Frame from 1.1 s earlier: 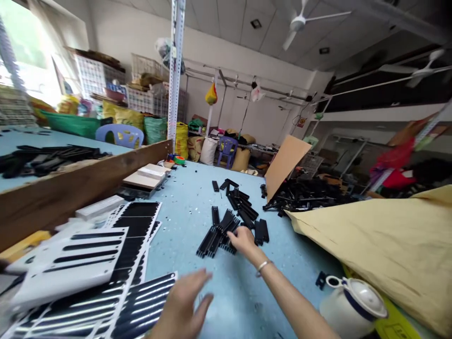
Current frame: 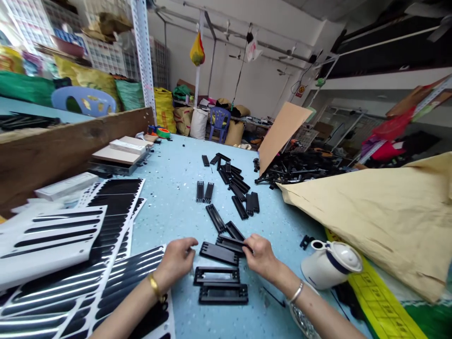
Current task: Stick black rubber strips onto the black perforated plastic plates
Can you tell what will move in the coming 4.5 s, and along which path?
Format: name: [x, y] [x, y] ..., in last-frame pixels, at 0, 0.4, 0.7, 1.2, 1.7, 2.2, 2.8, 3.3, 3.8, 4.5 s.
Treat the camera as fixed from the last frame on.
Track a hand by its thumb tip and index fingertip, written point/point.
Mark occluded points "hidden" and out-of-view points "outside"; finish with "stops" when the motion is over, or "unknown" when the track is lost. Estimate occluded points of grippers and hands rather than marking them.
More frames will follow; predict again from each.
black perforated plastic plate: [223, 295] [223, 295] [223, 295] [223, 295] [223, 295] [223, 295] [222, 304] [218, 304] [221, 281] [223, 304]
black perforated plastic plate: [217, 276] [217, 276] [217, 276] [219, 279] [221, 282] [223, 272] [223, 272] [223, 272] [223, 269] [222, 292]
black perforated plastic plate: [219, 253] [220, 254] [218, 261] [222, 260] [222, 260] [222, 260] [222, 260] [222, 260] [225, 258] [222, 282]
left hand: [195, 254]/[203, 248] [211, 249]/[209, 248] [206, 256]/[205, 255] [195, 275]/[196, 273] [190, 289]/[194, 287] [199, 284]/[197, 286] [200, 315]/[198, 311] [209, 315]/[203, 305] [206, 284]/[215, 247] [218, 227]/[214, 230]
right hand: [244, 248]/[240, 247] [234, 257]/[231, 249] [235, 254]/[235, 263] [241, 269]/[244, 273] [238, 291]/[240, 283] [243, 287]/[245, 278] [240, 310]/[245, 303] [237, 315]/[236, 295] [238, 274]/[245, 254] [235, 236]/[236, 233]

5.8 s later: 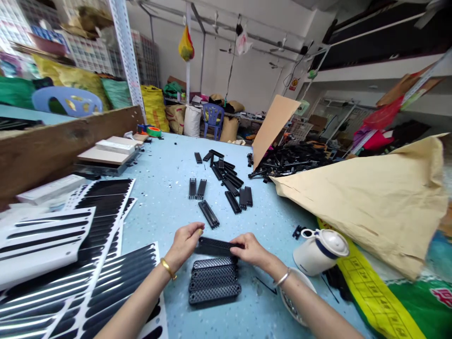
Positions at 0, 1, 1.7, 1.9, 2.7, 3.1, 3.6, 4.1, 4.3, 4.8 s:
black perforated plastic plate: [215, 296] [215, 296] [216, 321] outside hidden hidden hidden outside stops
black perforated plastic plate: [213, 284] [213, 284] [216, 306] [217, 327] hidden hidden [216, 329] stops
black perforated plastic plate: [213, 275] [213, 275] [217, 292] [217, 311] stops
black perforated plastic plate: [213, 264] [213, 264] [218, 280] [218, 297] stops
black perforated plastic plate: [218, 248] [214, 257] [218, 272] [219, 286] stops
black perforated plastic plate: [208, 214] [214, 248] [218, 263] [219, 276] stops
white sheet of black rubber strips: [121, 295] [121, 295] [121, 295] [121, 295] [127, 264] [127, 285] stops
pinch of small silver nuts: hidden hidden hidden hidden hidden hidden hidden hidden [301, 287] [222, 308]
left hand: [202, 230]/[207, 228] [203, 240]/[208, 240] [204, 268]/[208, 256] [203, 282]/[206, 268] [164, 250]/[168, 237] [174, 255]/[180, 237] [191, 279]/[193, 259] [196, 279]/[203, 267] [197, 280]/[204, 269] [196, 280]/[204, 271]
right hand: [232, 250]/[228, 252] [231, 244]/[222, 246] [236, 256]/[227, 255] [241, 272]/[230, 268] [241, 231]/[238, 229] [296, 290]/[294, 291] [288, 295]/[286, 285] [292, 285]/[291, 292] [295, 283]/[296, 292] [223, 319]/[218, 326]

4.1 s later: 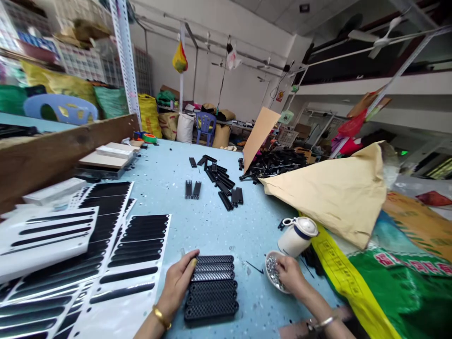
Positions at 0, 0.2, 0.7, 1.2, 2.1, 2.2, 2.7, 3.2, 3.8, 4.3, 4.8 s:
pinch of small silver nuts: hidden [283, 268] [217, 286] [213, 276] stops
left hand: [196, 261]/[201, 254] [197, 261]/[201, 255] [196, 261]/[202, 256] [196, 261]/[202, 256] [196, 287]/[200, 283] [193, 285]/[195, 276] [191, 272]/[209, 260] [189, 269]/[207, 256] [178, 272]/[200, 260] [181, 277]/[203, 264] [181, 279]/[202, 263]
right hand: [277, 268]/[276, 274] [278, 263]/[279, 271] [219, 292]/[215, 298] [224, 264]/[217, 266] [231, 260]/[227, 261] [229, 262]/[227, 260] [239, 265]/[229, 263] [240, 266]/[231, 263] [239, 268]/[231, 266] [237, 268]/[225, 263] [243, 274]/[230, 268]

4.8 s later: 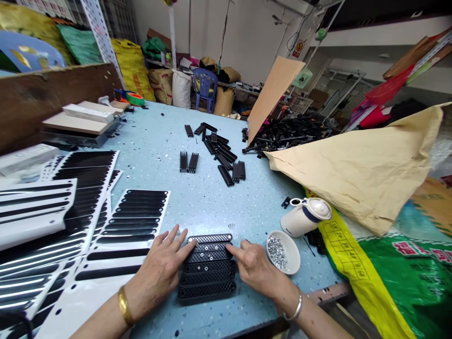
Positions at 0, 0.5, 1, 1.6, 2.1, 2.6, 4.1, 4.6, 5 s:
left hand: [171, 258]/[195, 242] [169, 259]/[194, 242] [174, 259]/[198, 247] [174, 264]/[189, 250] [181, 267]/[206, 249] [175, 271]/[198, 264] [169, 273]/[198, 255] [167, 278]/[196, 258] [158, 282]/[190, 260]
right hand: [240, 254]/[226, 246] [247, 262]/[231, 249] [245, 261]/[229, 247] [243, 262]/[229, 247] [224, 250]/[215, 250] [225, 260]/[215, 262] [235, 272]/[216, 257] [248, 268]/[229, 254] [249, 273]/[228, 257]

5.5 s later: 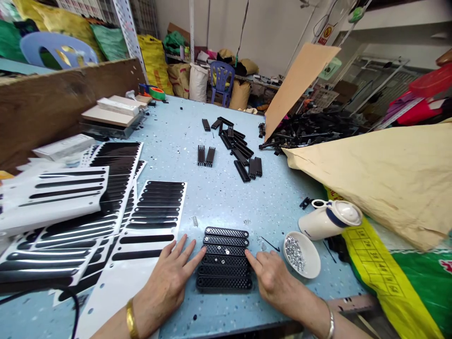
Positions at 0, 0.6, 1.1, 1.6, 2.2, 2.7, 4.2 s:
left hand: [176, 273]/[206, 250] [182, 266]/[207, 248] [176, 256]/[207, 248] [182, 250]/[209, 249] [187, 250]/[206, 244] [198, 236]/[200, 240] [203, 251]/[214, 245]
right hand: [264, 272]/[245, 252] [264, 271]/[244, 251] [264, 268]/[245, 250] [263, 266]/[246, 250] [262, 267]/[245, 249] [263, 267]/[244, 250] [255, 255]/[243, 252]

